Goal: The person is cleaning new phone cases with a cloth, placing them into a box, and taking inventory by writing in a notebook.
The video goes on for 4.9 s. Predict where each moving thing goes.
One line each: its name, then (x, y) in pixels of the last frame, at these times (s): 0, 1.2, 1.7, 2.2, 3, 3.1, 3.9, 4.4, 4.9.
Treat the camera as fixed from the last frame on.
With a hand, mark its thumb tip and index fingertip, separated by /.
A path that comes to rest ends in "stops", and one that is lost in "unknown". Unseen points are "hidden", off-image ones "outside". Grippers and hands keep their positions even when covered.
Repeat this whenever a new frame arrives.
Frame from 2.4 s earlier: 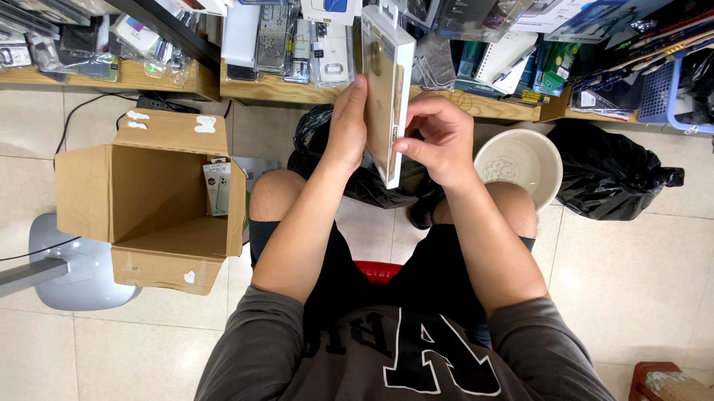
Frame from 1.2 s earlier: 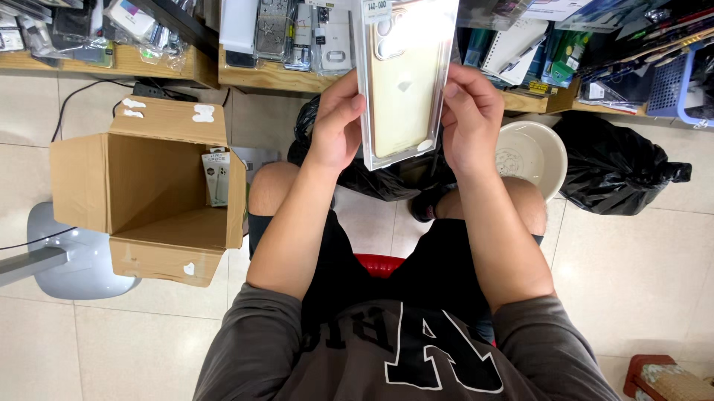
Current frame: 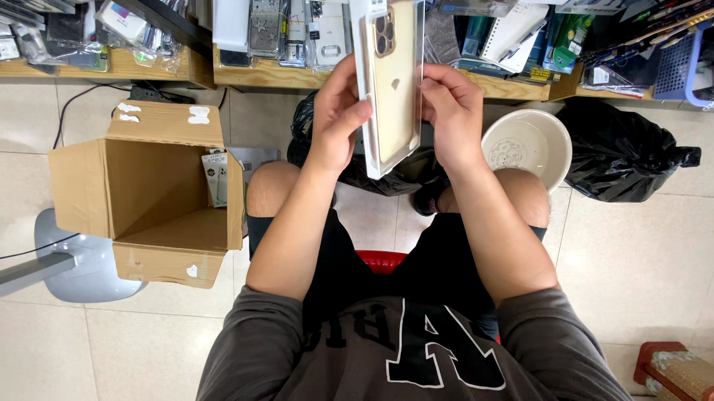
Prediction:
gold phone case in clear and white retail box: (389, 84) (391, 84) (392, 59) (401, 60) (370, 77) (363, 92) (345, 78) (335, 74) (400, 24)
left hand: (368, 106)/(370, 53) (349, 68)/(341, 37) (349, 76)/(348, 41) (353, 86)/(353, 48) (348, 77)/(328, 35) (361, 75)/(366, 58) (293, 79)/(365, 34) (288, 65)/(344, 35) (331, 88)/(315, 24)
right hand: (426, 83)/(413, 72) (433, 75)/(430, 60) (432, 81)/(427, 60) (436, 82)/(432, 62) (396, 118)/(398, 90) (370, 146)/(367, 110) (442, 85)/(435, 82) (382, 123)/(391, 106) (412, 86)/(414, 55)

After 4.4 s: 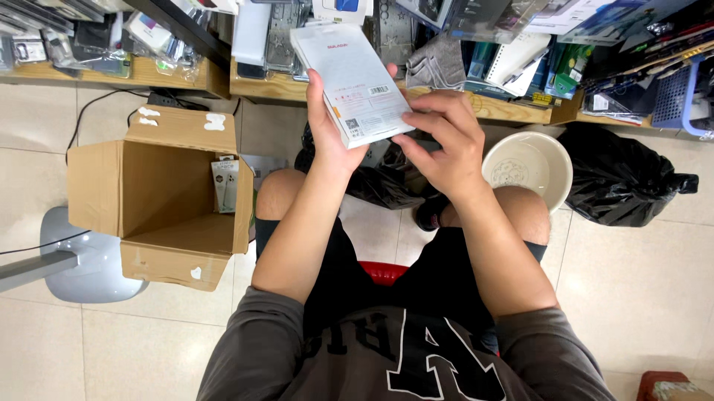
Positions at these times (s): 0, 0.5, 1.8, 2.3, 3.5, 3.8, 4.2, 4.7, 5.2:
gold phone case in clear and white retail box: (353, 85) (415, 42) (380, 94) (376, 94) (388, 94) (355, 79) (349, 63) (354, 59) (360, 99)
gray cleaning cloth: (436, 63) (436, 63) (436, 63) (436, 63) (436, 63) (436, 63) (436, 63) (409, 45) (449, 88)
left hand: (310, 74)/(363, 50) (350, 96)/(337, 39) (386, 138)/(367, 52) (375, 139)/(366, 54) (353, 83)/(370, 63) (319, 73)/(335, 52) (312, 62)/(322, 43) (310, 62)/(325, 35) (318, 76)/(371, 45)
right hand: (395, 131)/(403, 116) (423, 100)/(426, 72) (425, 109)/(419, 100) (435, 98)/(430, 94) (433, 105)/(432, 85) (508, 58)/(499, 54) (455, 72)/(463, 56) (427, 66)/(434, 66) (529, 74)/(538, 45)

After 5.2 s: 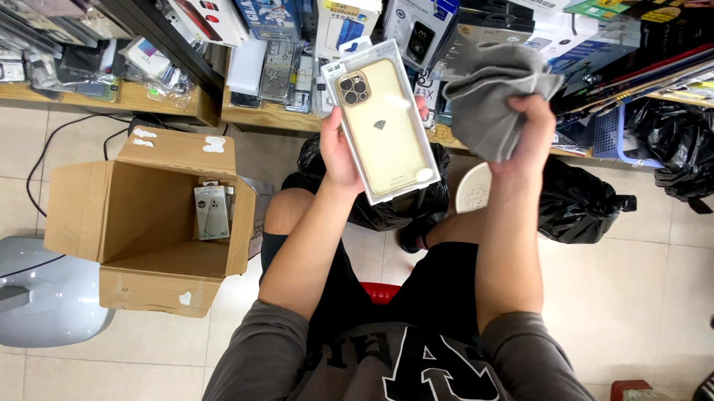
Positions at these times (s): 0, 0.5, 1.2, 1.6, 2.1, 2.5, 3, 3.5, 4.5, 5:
gold phone case in clear and white retail box: (379, 120) (392, 135) (390, 156) (339, 107) (400, 160) (373, 117) (326, 96) (383, 119) (306, 94) (274, 107)
gray cleaning cloth: (496, 98) (471, 107) (449, 96) (387, 155) (477, 83) (428, 108) (423, 133) (459, 89) (422, 117) (392, 165)
left hand: (345, 100)/(390, 77) (380, 118)/(410, 111) (356, 113)/(405, 107) (308, 107)/(350, 69) (386, 139)/(404, 100) (345, 117)/(383, 90) (278, 90)/(315, 52) (353, 116)/(370, 83) (285, 101)/(287, 66) (293, 130)/(263, 92)
right hand: (513, 105)/(518, 84) (480, 98)/(481, 76) (382, 172)/(405, 96) (359, 204)/(351, 166) (406, 158)/(404, 98) (375, 168)/(378, 119) (408, 156)/(389, 146) (407, 125)/(422, 84) (400, 138)/(399, 113) (380, 174)/(364, 163)

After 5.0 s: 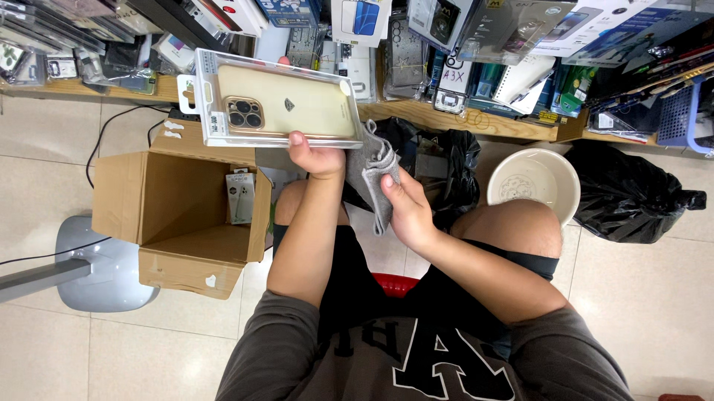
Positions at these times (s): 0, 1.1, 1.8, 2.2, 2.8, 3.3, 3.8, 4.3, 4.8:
gold phone case in clear and white retail box: (279, 102) (355, 94) (334, 81) (417, 120) (370, 85) (356, 91) (407, 129) (300, 83) (294, 95)
gray cleaning cloth: (373, 173) (377, 135) (407, 144) (482, 74) (385, 135) (432, 131) (436, 88) (399, 125) (386, 152)
left hand: (297, 126)/(269, 87) (356, 88)/(320, 49) (301, 92)/(284, 53) (393, 115)/(420, 65) (330, 100)/(380, 65) (342, 110)/(346, 52) (403, 146)/(419, 93) (271, 96)/(291, 56) (305, 130)/(263, 86)
right hand: (383, 172)/(369, 160) (381, 157)/(379, 116) (413, 129)/(409, 113) (485, 123)/(489, 64) (345, 197)/(347, 156) (456, 133)/(449, 119) (418, 139)/(438, 89) (420, 137)/(404, 123) (401, 148)/(383, 131)

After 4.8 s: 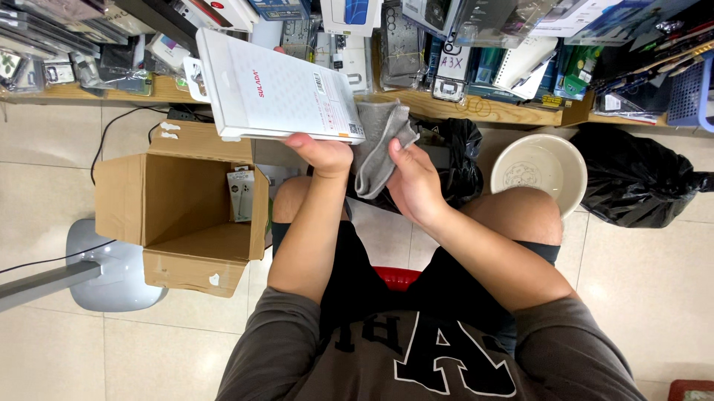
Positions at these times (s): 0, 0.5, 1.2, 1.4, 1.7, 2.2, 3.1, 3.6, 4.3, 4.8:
gold phone case in clear and white retail box: (281, 91) (403, 90) (398, 92) (377, 91) (381, 109) (400, 118) (308, 83) (398, 150) (315, 94) (363, 103)
gray cleaning cloth: (380, 145) (458, 97) (449, 98) (432, 104) (410, 110) (456, 74) (401, 127) (418, 117) (359, 146) (429, 124)
left hand: (294, 127)/(250, 83) (419, 139)/(378, 67) (428, 131)/(357, 50) (411, 115)/(339, 57) (375, 92)/(345, 66) (361, 87)/(380, 64) (248, 85)/(302, 37) (361, 104)/(418, 95) (261, 85)/(322, 45) (347, 135)/(356, 68)
right hand: (395, 141)/(377, 124) (466, 118)/(450, 88) (469, 109)/(436, 90) (446, 112)/(420, 94) (405, 117)/(396, 99) (446, 93)/(443, 71) (408, 123)/(398, 129) (394, 166)/(404, 97) (351, 179)/(331, 174) (452, 129)/(435, 98)

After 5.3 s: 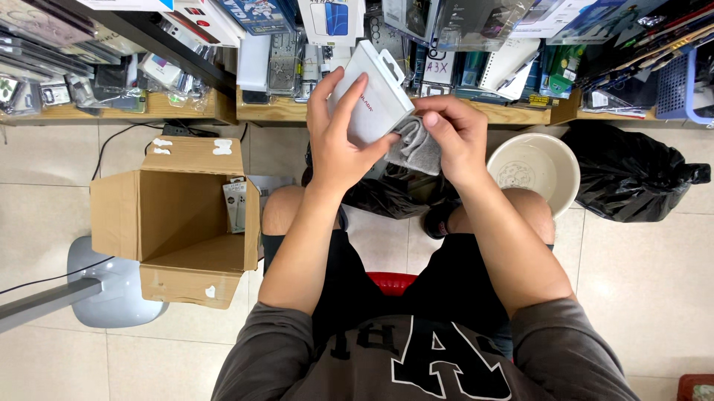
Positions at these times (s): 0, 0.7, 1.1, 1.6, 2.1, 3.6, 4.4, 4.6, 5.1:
gold phone case in clear and white retail box: (370, 102) (357, 116) (361, 117) (354, 118) (357, 119) (374, 115) (383, 127) (377, 122) (364, 128)
gray cleaning cloth: (415, 146) (421, 125) (422, 123) hidden hidden (448, 138) (449, 172) (438, 157) (435, 154)
left hand: (396, 131)/(363, 80) (391, 113)/(370, 84) (392, 120)/(377, 88) (387, 116)/(368, 89) (389, 120)/(372, 87) (401, 135)/(389, 89) (405, 145)/(411, 116) (395, 145)/(409, 107) (390, 149)/(389, 103)
right hand: (426, 115)/(415, 106) (402, 112)/(415, 95) (411, 112)/(420, 101) (405, 107)/(406, 103) (404, 106)/(404, 105) (443, 95)/(441, 102) (437, 139)/(434, 140) (460, 120)/(447, 124) (443, 119)/(416, 116)

